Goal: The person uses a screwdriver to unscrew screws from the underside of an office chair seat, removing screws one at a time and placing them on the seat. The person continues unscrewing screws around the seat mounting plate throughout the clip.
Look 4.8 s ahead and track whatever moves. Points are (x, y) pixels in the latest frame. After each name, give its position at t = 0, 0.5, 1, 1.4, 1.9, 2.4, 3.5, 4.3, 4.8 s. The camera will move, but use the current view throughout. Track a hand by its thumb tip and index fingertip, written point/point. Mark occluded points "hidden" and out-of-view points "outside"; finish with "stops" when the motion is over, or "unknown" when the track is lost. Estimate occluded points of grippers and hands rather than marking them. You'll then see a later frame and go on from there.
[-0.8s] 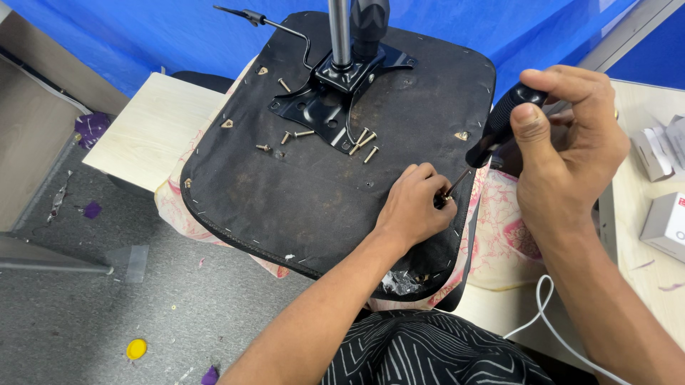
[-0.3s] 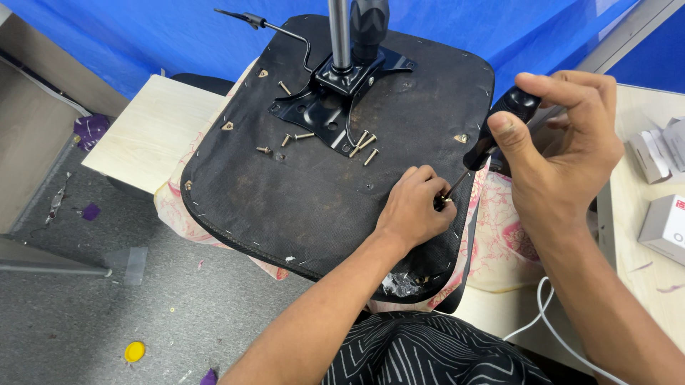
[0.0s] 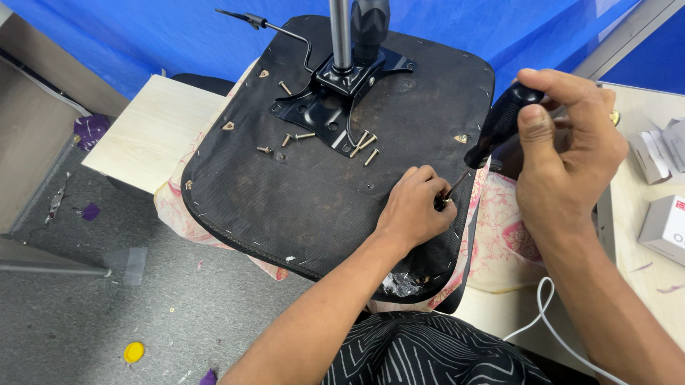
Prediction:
right hand: (523, 100)/(529, 80) (508, 108)/(540, 94) (548, 99)/(539, 84) (529, 99)/(536, 90) (514, 106)/(534, 88) (533, 96)/(525, 85) (540, 96)/(537, 75) (545, 99)/(533, 84) (533, 93)/(533, 86)

